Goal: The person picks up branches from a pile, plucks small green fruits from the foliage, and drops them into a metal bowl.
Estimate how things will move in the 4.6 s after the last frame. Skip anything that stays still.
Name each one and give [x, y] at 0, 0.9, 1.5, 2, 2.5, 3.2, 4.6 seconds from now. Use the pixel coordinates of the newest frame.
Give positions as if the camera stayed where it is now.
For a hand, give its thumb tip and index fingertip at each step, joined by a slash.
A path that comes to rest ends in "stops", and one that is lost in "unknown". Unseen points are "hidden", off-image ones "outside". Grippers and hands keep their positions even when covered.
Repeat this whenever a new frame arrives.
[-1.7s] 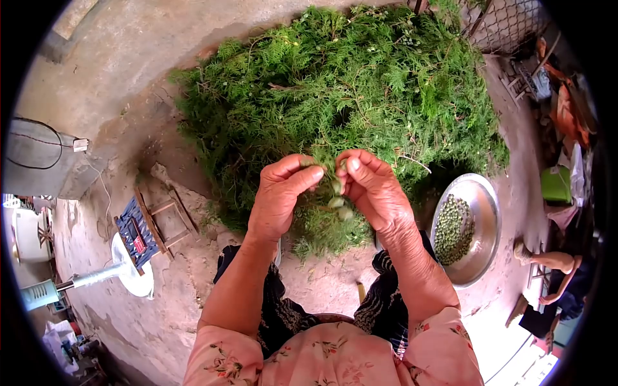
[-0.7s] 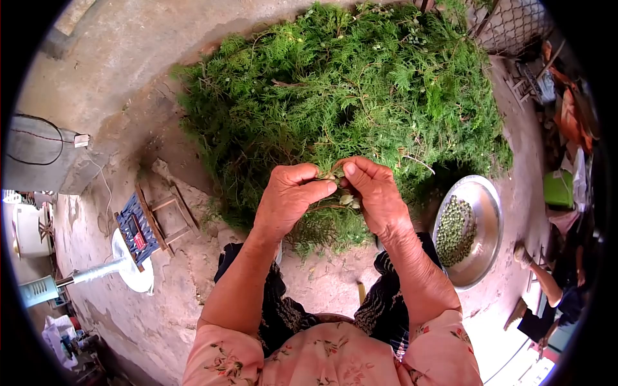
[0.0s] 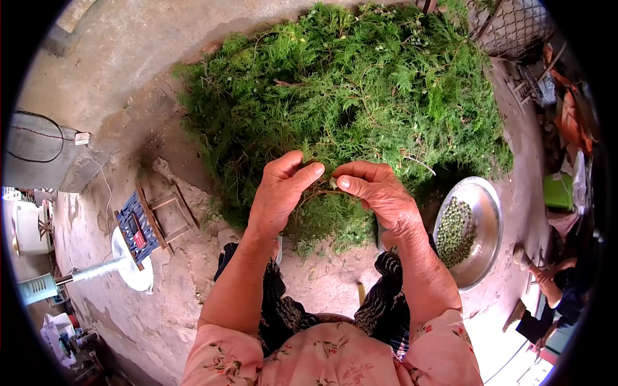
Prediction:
small green cypress sprig: [321, 198] [343, 203] [369, 219] [332, 183] [327, 188] [290, 178] hidden
left hand: [320, 167]/[314, 176] [349, 198]/[347, 192] [368, 199]/[370, 190] [324, 156]/[323, 150] [307, 148]/[307, 141] [244, 163]/[247, 154] [234, 142]/[241, 137]
right hand: [340, 179]/[337, 178] [358, 191]/[359, 183] [413, 180]/[405, 183] [475, 225]/[479, 222] [419, 200]/[414, 190] [319, 196]/[317, 192] [435, 207]/[435, 199]

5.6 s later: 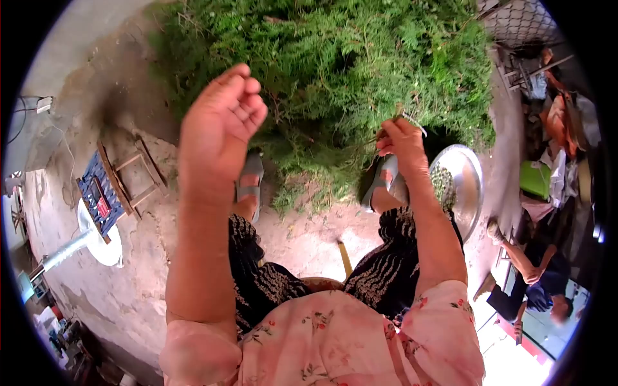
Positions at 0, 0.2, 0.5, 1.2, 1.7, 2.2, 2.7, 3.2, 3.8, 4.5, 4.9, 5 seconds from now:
cypress branch with forked brown stem: [352, 130] [350, 108] [297, 81] [261, 90] [335, 119] [352, 130] [314, 130] [310, 137] hidden hidden hidden hidden
left hand: [235, 80]/[244, 73] [278, 90]/[290, 101] [276, 66]/[300, 71] [237, 54]/[240, 44] [334, 107]/[334, 112] [359, 128]/[350, 130] [257, 58]/[270, 60] [249, 61]/[264, 64] [196, 59]/[204, 61] [161, 75]/[167, 73] [136, 83]/[142, 81] [131, 88]/[136, 85]
right hand: [385, 124]/[382, 129] [426, 93]/[411, 95] [331, 169]/[331, 151] [327, 212]/[315, 199] [363, 120]/[357, 100] [427, 136]/[421, 130] [414, 160]/[406, 150] [332, 194]/[323, 181] [453, 253]/[453, 252] [441, 181]/[438, 173] [297, 146]/[300, 147] [291, 149]/[295, 151]

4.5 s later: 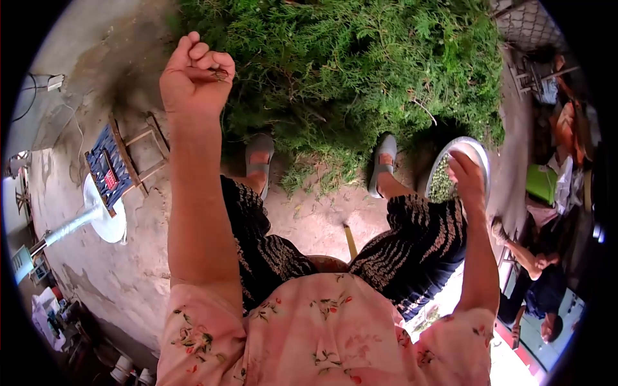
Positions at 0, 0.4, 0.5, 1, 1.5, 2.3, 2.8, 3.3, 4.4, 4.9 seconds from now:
bushy cypress branch with pale cones: hidden [288, 85] [288, 85] [274, 63] [262, 22] [299, 41] [309, 42] [352, 65] [377, 88] [372, 99]
left hand: [186, 39]/[192, 37] [160, 46]/[166, 44] [155, 50]/[160, 48] [146, 58]/[152, 55] [235, 48]/[241, 49] [306, 70]/[305, 43] [318, 51]/[325, 50] [388, 85]/[374, 79] [369, 66]/[365, 65] [379, 77]/[374, 80]
right hand: [449, 164]/[447, 156] [309, 124]/[312, 126] [303, 127]/[307, 129] [297, 86]/[291, 90] [324, 58]/[314, 62] [336, 121]/[332, 108] [380, 97]/[373, 81] [393, 66]/[400, 49] [411, 61]/[403, 53] [413, 65]/[401, 71]

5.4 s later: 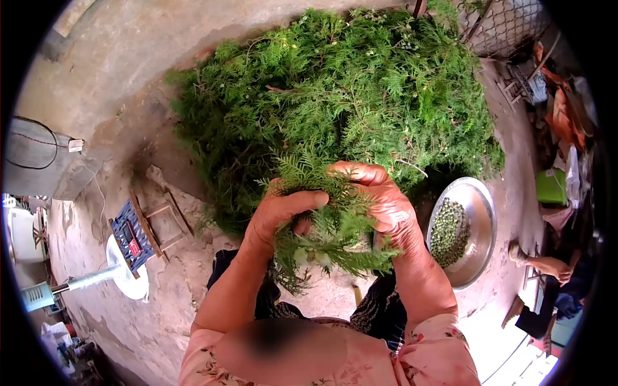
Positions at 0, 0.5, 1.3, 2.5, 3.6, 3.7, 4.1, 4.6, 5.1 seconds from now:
bushy cypress branch with pale cones: [323, 214] [325, 214] [305, 186] [294, 166] [276, 170] [277, 170] [283, 162] [303, 175] [304, 180]
handful of small green fruits: hidden hidden hidden [372, 154] hidden hidden [368, 157] [351, 172] [358, 167]
left hand: [326, 196]/[325, 185] [316, 184]/[324, 182] [298, 180]/[302, 164] [306, 169]/[311, 169] [277, 153]/[282, 154] [278, 154]/[286, 154] [295, 159]/[291, 156] [325, 177]/[322, 167] [325, 177]/[317, 166]
right hand: [340, 187]/[328, 171] [360, 155]/[352, 156] [338, 189]/[341, 168] [383, 149]/[376, 144] [315, 189]/[319, 181] [316, 188]/[319, 180] [379, 147]/[366, 148] [325, 173]/[330, 160] [360, 154]/[353, 149]

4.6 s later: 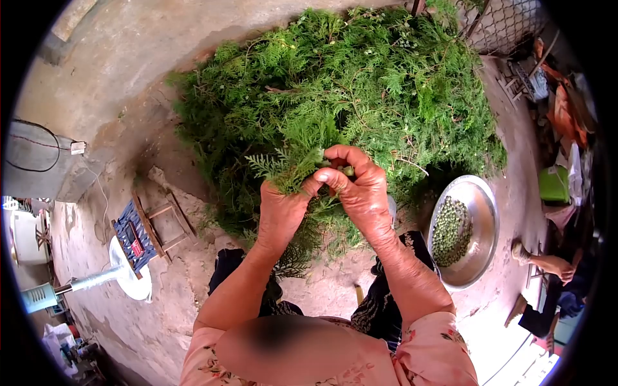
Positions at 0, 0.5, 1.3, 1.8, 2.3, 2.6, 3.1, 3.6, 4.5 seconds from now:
bushy cypress branch with pale cones: [299, 174] [301, 179] [300, 186] [308, 186] [283, 167] [284, 161] [300, 176] [390, 130] [443, 216]
handful of small green fruits: [348, 171] [354, 166] [355, 172] [428, 197] [457, 209] hidden hidden hidden hidden
left hand: [322, 175]/[319, 166] [321, 176]/[314, 165] [322, 177]/[316, 173] [331, 186]/[324, 183] [273, 150]/[287, 147] [257, 151]/[269, 134] [276, 161]/[291, 145] [345, 209]/[344, 215] [251, 155]/[251, 146]
right hand: [321, 171]/[326, 159] [356, 152]/[349, 148] [357, 157]/[344, 153] [336, 172]/[333, 171] [453, 199]/[452, 199] [471, 252]/[479, 246] [362, 210]/[358, 195] [376, 170]/[365, 173] [453, 244]/[450, 253]

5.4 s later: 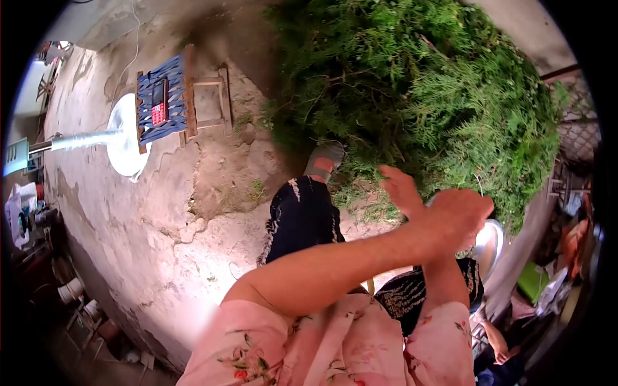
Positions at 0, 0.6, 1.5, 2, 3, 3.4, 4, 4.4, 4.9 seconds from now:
left hand: [473, 224]/[476, 217] [471, 213]/[466, 209] [364, 73]/[366, 72] [335, 75]/[345, 66] [371, 84]/[374, 78] [337, 75]/[344, 68] [369, 82]/[375, 78] [419, 101]/[420, 96] [444, 114]/[441, 111]
right hand: [384, 185]/[383, 170] [381, 143]/[374, 144] [394, 279]/[393, 279] [345, 184]/[338, 170] [357, 183]/[357, 179] [349, 156]/[347, 151] [361, 176]/[364, 174] [481, 241]/[487, 241] [423, 193]/[427, 185]

